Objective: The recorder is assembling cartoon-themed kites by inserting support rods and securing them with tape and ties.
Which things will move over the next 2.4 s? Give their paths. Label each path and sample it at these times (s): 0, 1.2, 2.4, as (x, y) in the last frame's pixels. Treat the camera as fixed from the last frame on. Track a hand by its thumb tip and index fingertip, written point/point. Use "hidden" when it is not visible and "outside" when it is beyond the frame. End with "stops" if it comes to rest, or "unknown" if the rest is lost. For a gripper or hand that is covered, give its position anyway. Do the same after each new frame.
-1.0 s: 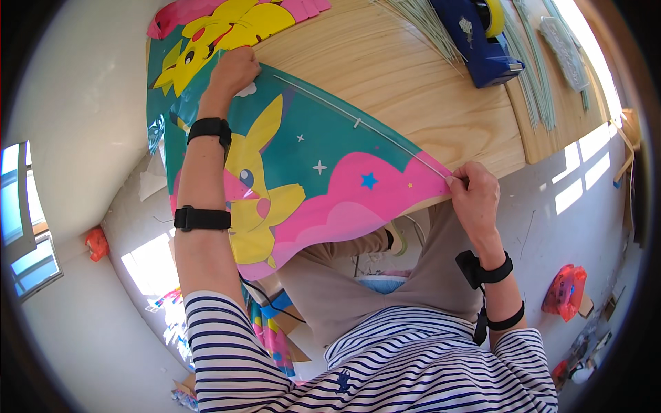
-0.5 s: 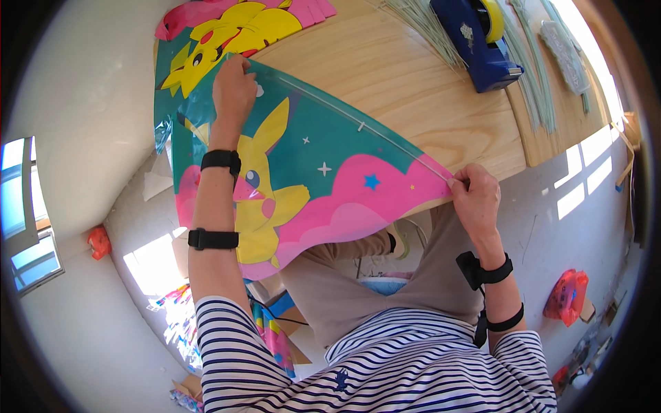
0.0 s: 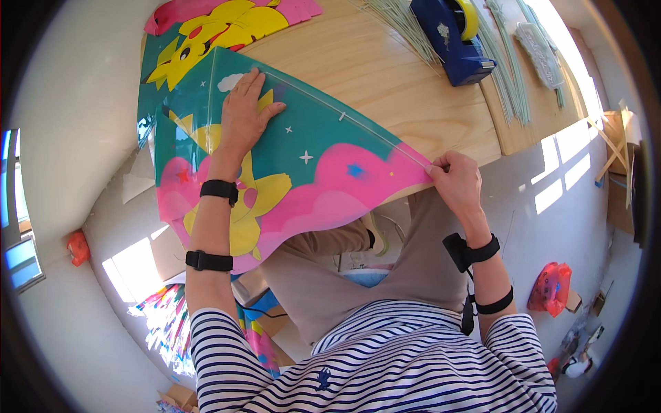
teal and pink Pikachu kite: (274, 165) (261, 161) (261, 160)
left hand: (278, 103)/(259, 75) (285, 103)/(268, 72) (295, 112)/(289, 82)
right hand: (432, 167)/(436, 168) (269, 70)/(271, 65) (357, 109)/(355, 107)

